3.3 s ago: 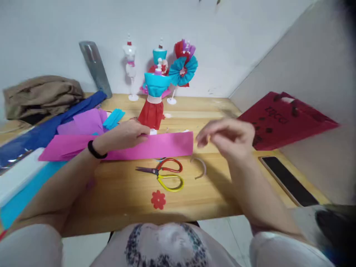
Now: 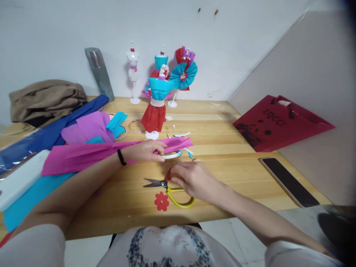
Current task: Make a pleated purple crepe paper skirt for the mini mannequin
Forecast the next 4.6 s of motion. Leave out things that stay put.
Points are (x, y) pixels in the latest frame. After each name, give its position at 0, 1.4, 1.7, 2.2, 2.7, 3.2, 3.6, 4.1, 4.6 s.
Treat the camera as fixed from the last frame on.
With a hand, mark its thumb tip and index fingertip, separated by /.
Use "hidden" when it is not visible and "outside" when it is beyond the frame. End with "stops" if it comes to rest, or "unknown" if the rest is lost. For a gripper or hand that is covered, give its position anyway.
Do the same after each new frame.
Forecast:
thin white tape roll: (171, 154) (199, 126) (184, 129) (179, 133) (175, 131) (177, 132) (174, 133) (166, 135) (172, 131)
right hand: (173, 178)/(170, 176) (209, 134)/(209, 133) (193, 131)/(194, 133) (182, 133)/(182, 136) (177, 132)/(179, 137) (186, 131)/(182, 137) (188, 132)/(181, 133) (178, 140)/(184, 142) (181, 140)/(183, 143)

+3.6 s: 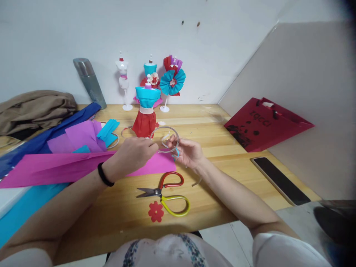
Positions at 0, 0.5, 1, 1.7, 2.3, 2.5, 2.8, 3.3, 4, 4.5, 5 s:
thin white tape roll: (165, 139) (157, 143) (161, 140) (163, 143) (163, 134) (163, 136) (163, 136) (163, 139) (163, 140) (159, 135) (159, 135)
left hand: (149, 147)/(147, 155) (144, 153)/(141, 161) (153, 149)/(147, 156) (154, 152)/(148, 156) (144, 135)/(152, 127) (147, 137)/(154, 136) (151, 139)/(152, 138) (149, 138)/(147, 142) (152, 141)/(145, 142) (144, 142)/(144, 145) (144, 142)/(148, 148)
right hand: (178, 138)/(172, 140) (169, 147)/(175, 149) (173, 146)/(176, 148) (180, 134)/(174, 131) (175, 137)/(173, 143) (174, 138)/(172, 144) (172, 138)/(172, 145) (174, 140)/(173, 146) (176, 146)/(166, 134) (175, 137)/(174, 133) (174, 136)/(172, 140)

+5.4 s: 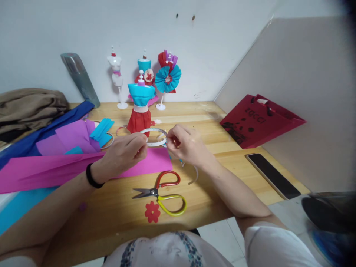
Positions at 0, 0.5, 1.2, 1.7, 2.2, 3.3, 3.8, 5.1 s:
left hand: (140, 143)/(142, 152) (140, 142)/(141, 149) (140, 144)/(142, 151) (139, 144)/(141, 151) (142, 140)/(137, 146) (139, 141)/(137, 145) (144, 133)/(138, 137) (145, 137)/(133, 135)
right hand: (171, 138)/(169, 143) (168, 132)/(170, 132) (167, 139)/(165, 137) (171, 130)/(163, 131) (169, 133)/(164, 132) (167, 136)/(162, 128) (164, 143)/(163, 140) (163, 143)/(165, 141)

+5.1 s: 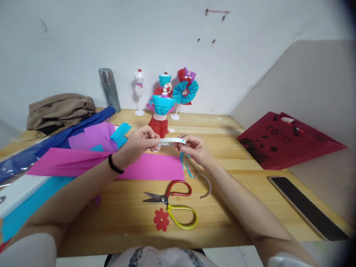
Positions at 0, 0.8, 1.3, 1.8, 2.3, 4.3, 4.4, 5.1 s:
thin white tape roll: (172, 141) (171, 142) (170, 147) (166, 147) stops
small pleated blue paper piece: (121, 133) (121, 133) (121, 133) (121, 133) (121, 133) (122, 127) (124, 129) (129, 122)
left hand: (164, 142)/(152, 139) (149, 129)/(148, 134) (130, 108)/(132, 132) (126, 110)/(128, 124) (147, 122)/(148, 120) (133, 137)/(134, 137) (125, 135)/(126, 133) (133, 128)/(131, 124)
right hand: (180, 149)/(181, 148) (180, 153)/(180, 152) (181, 149)/(172, 151) (176, 152)/(168, 155) (166, 130)/(166, 118) (152, 120)/(153, 116) (153, 122)/(154, 116) (158, 134)/(159, 118)

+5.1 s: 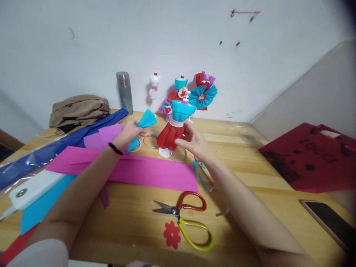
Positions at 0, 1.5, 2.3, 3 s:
purple crepe paper sheet: (105, 138) (105, 138) (109, 140) (113, 139)
small pleated blue paper piece: (142, 125) (141, 137) (134, 137) (134, 137)
left hand: (146, 131)/(144, 128) (139, 141)/(140, 136) (118, 128)/(107, 130) (117, 129)/(113, 130)
right hand: (174, 141)/(174, 123) (163, 128)/(169, 121) (178, 137)/(181, 123) (176, 146)/(174, 128)

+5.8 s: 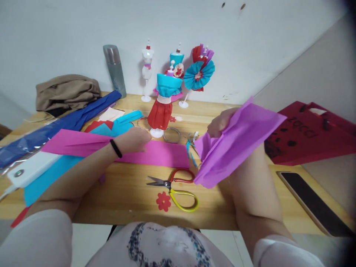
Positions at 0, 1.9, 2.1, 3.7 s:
long pink crepe paper strip: (122, 151) (73, 137) stops
purple crepe paper sheet: (236, 142) (184, 143) (187, 136) hidden
right hand: (237, 119)/(218, 130) (190, 125)/(188, 123) (193, 114)/(187, 113) (190, 133)/(187, 135)

